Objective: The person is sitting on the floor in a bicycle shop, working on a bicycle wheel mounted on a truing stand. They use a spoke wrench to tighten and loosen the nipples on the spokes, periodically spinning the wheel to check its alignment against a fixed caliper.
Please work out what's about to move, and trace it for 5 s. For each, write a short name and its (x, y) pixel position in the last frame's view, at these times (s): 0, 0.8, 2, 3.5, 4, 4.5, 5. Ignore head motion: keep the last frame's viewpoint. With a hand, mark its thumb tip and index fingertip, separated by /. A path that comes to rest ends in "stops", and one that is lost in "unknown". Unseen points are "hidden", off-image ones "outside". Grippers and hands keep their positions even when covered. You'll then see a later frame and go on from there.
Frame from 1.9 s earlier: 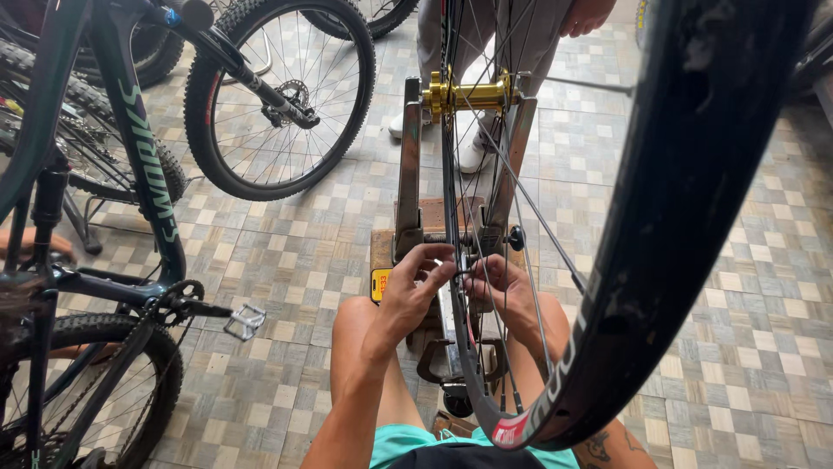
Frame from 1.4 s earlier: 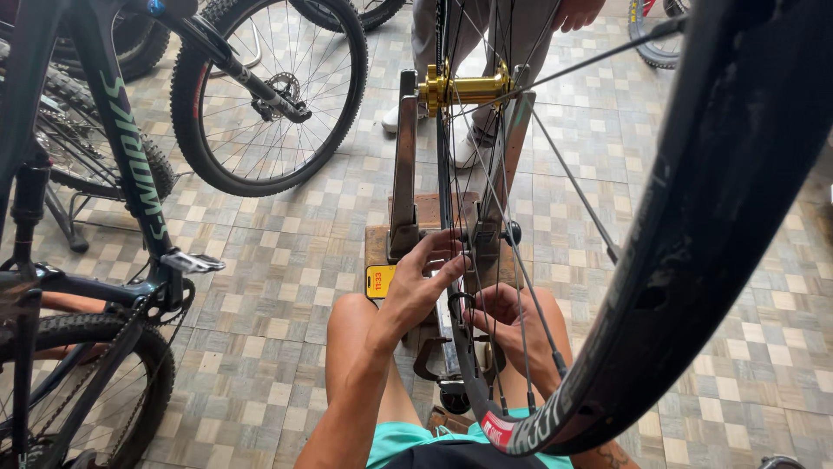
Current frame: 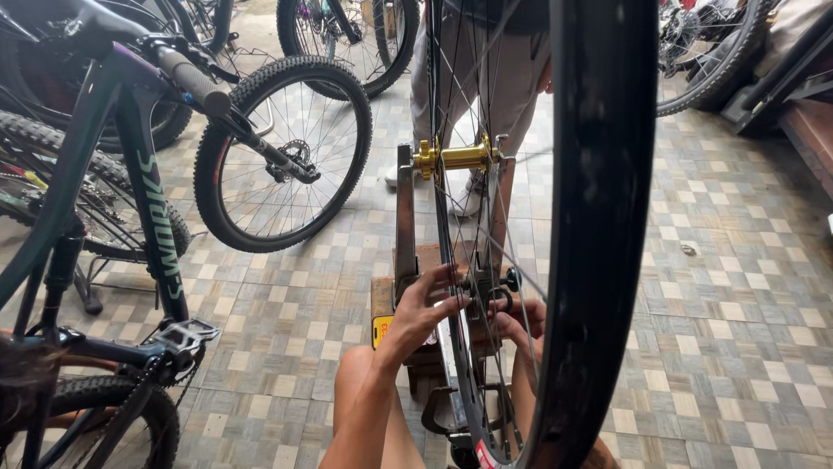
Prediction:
black loop spoke wrench: (497, 302) (461, 339) (474, 351) (463, 350) (463, 339) (462, 342) (473, 363)
left hand: (464, 299)/(452, 264) (450, 272)/(436, 251) (457, 313)/(451, 284) (463, 323)/(447, 283) (459, 351)/(463, 335) (473, 344)/(448, 340) (462, 324)/(454, 292)
right hand: (497, 318)/(495, 309) (465, 342)/(466, 314) (484, 348)/(482, 339) (476, 360)/(471, 348) (467, 354)/(465, 322) (470, 354)/(467, 335) (486, 372)/(483, 359)

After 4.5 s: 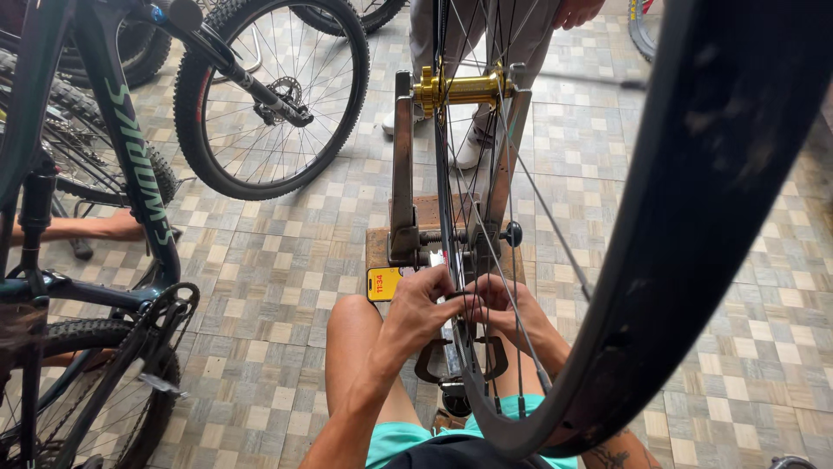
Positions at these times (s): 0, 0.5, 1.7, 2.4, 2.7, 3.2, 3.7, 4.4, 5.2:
black loop spoke wrench: (462, 297) (473, 319) (460, 291) (461, 305) (460, 306) (461, 298) (493, 264) (464, 291) (487, 259)
left hand: (474, 299)/(448, 295) (464, 278)/(456, 247) (466, 292)/(446, 301) (460, 275)/(441, 234) (459, 275)/(437, 248) (465, 308)/(448, 301) (449, 270)/(448, 242) (457, 294)/(462, 285) (447, 278)/(446, 245)
right hand: (470, 310)/(467, 290) (486, 327)/(483, 315) (470, 307)/(464, 287) (470, 313)/(469, 304) (467, 311)/(465, 285) (467, 317)/(465, 283) (490, 283)/(488, 274) (468, 307)/(466, 283) (489, 281)/(488, 271)

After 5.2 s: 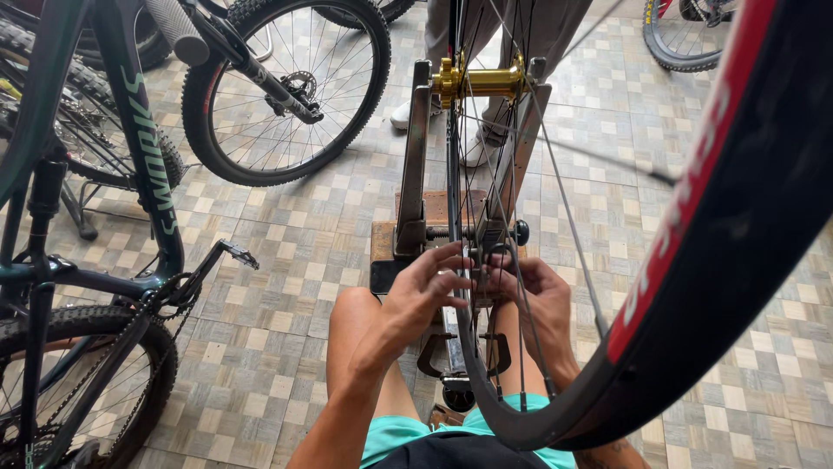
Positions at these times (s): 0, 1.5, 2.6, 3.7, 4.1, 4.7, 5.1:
black loop spoke wrench: (496, 258) (466, 290) (471, 303) (469, 298) (465, 296) (465, 292) (504, 274)
left hand: (457, 275)/(455, 242) (463, 277)/(458, 266) (463, 310)/(472, 298) (468, 272)/(455, 233) (466, 276)/(456, 259) (486, 298)/(447, 296) (468, 270)/(462, 240)
right hand: (498, 280)/(496, 270) (474, 299)/(474, 286) (473, 310)/(472, 286) (477, 316)/(473, 303) (469, 307)/(467, 277) (479, 313)/(476, 288) (500, 288)/(500, 276)

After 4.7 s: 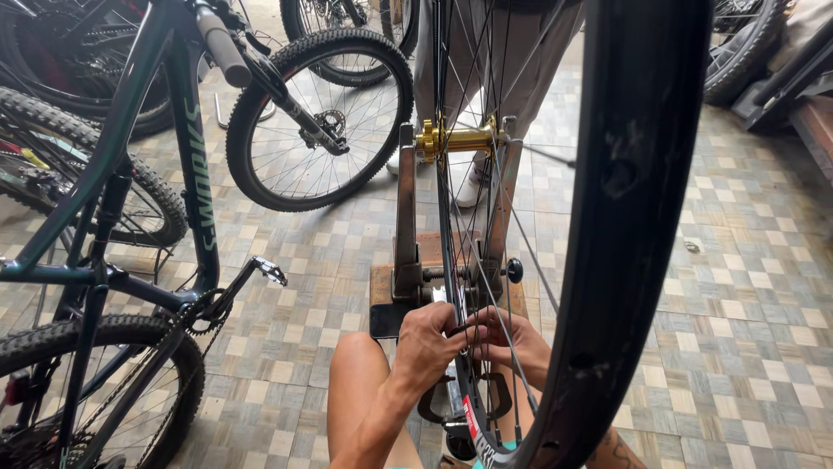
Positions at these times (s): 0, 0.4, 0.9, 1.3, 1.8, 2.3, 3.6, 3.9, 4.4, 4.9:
black loop spoke wrench: (461, 328) (497, 308) (464, 341) (468, 338) (467, 330) (472, 338) (466, 334) (484, 335) (464, 340) (464, 322)
left hand: (481, 333)/(443, 333) (460, 307)/(453, 278) (462, 304)/(449, 275) (460, 341)/(467, 332) (473, 329)/(445, 342) (461, 316)/(450, 281) (460, 317)/(455, 307) (458, 307)/(452, 279) (455, 307)/(442, 282) (468, 330)/(446, 336)
right hand: (476, 348)/(471, 324) (494, 322)/(493, 310) (473, 349)/(469, 325) (472, 346)/(471, 320) (478, 347)/(473, 333) (481, 349)/(478, 338) (480, 337)/(480, 325) (489, 336)/(488, 328) (473, 342)/(470, 316) (472, 349)/(468, 312)

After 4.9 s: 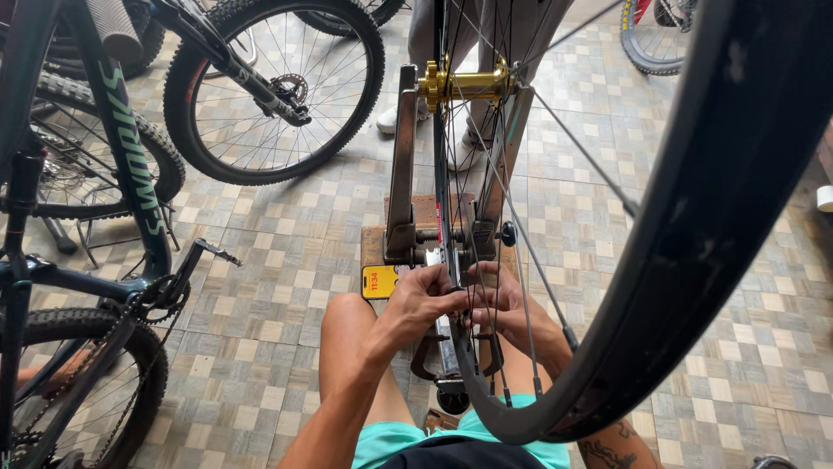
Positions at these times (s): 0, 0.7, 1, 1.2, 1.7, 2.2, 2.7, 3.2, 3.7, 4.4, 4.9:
black bicycle wheel with gold hub: (471, 86) (475, 88) (477, 86) (480, 84) (477, 82) (472, 87) (476, 88) (495, 80) (507, 75) (458, 60) (451, 95)
black loop spoke wrench: (465, 288) (470, 304) (463, 307) (465, 298) (463, 289) (495, 271) (466, 300) (475, 294) (482, 276) (487, 268) (491, 262)
left hand: (469, 295)/(446, 301) (465, 277)/(449, 235) (465, 274)/(446, 230) (465, 275)/(454, 261) (481, 295)/(447, 296) (461, 265)/(453, 236) (467, 262)/(458, 236) (473, 270)/(468, 257) (488, 274)/(471, 276) (453, 209)/(451, 205) (459, 251)/(457, 246)
right hand: (473, 314)/(469, 278) (479, 316)/(477, 303) (472, 318)/(469, 288) (470, 307)/(469, 275) (475, 310)/(471, 282) (489, 285)/(491, 273) (473, 310)/(470, 290) (484, 295)/(479, 274) (491, 289)/(486, 265) (456, 238)/(450, 231) (492, 270)/(489, 264)

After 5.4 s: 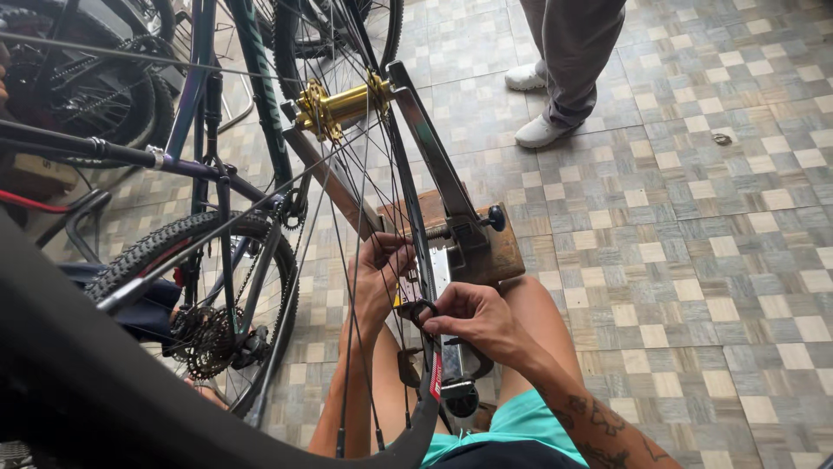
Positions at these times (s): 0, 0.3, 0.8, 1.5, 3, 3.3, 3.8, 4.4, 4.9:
black bicycle wheel with gold hub: (345, 104) (349, 103) (353, 105) (356, 107) (386, 85) (365, 100) (330, 114) (381, 93) (348, 99)
black loop spoke wrench: (419, 311) (450, 277) (442, 277) (452, 271) (488, 290) (521, 334) (521, 365) (520, 342) (466, 297)
left hand: (406, 247)/(406, 243) (408, 254)/(407, 249) (410, 256)/(412, 251) (411, 249)/(411, 245) (419, 249)/(422, 245) (419, 291)/(421, 288) (403, 309)/(407, 303) (409, 252)/(412, 242) (425, 325)/(407, 270)
right hand: (435, 317)/(436, 310) (454, 288)/(455, 283) (446, 289)/(448, 283) (454, 282)/(457, 279) (493, 292)/(495, 285) (522, 326)/(517, 314) (517, 347)/(515, 355) (522, 345)/(517, 334) (469, 312)/(473, 304)

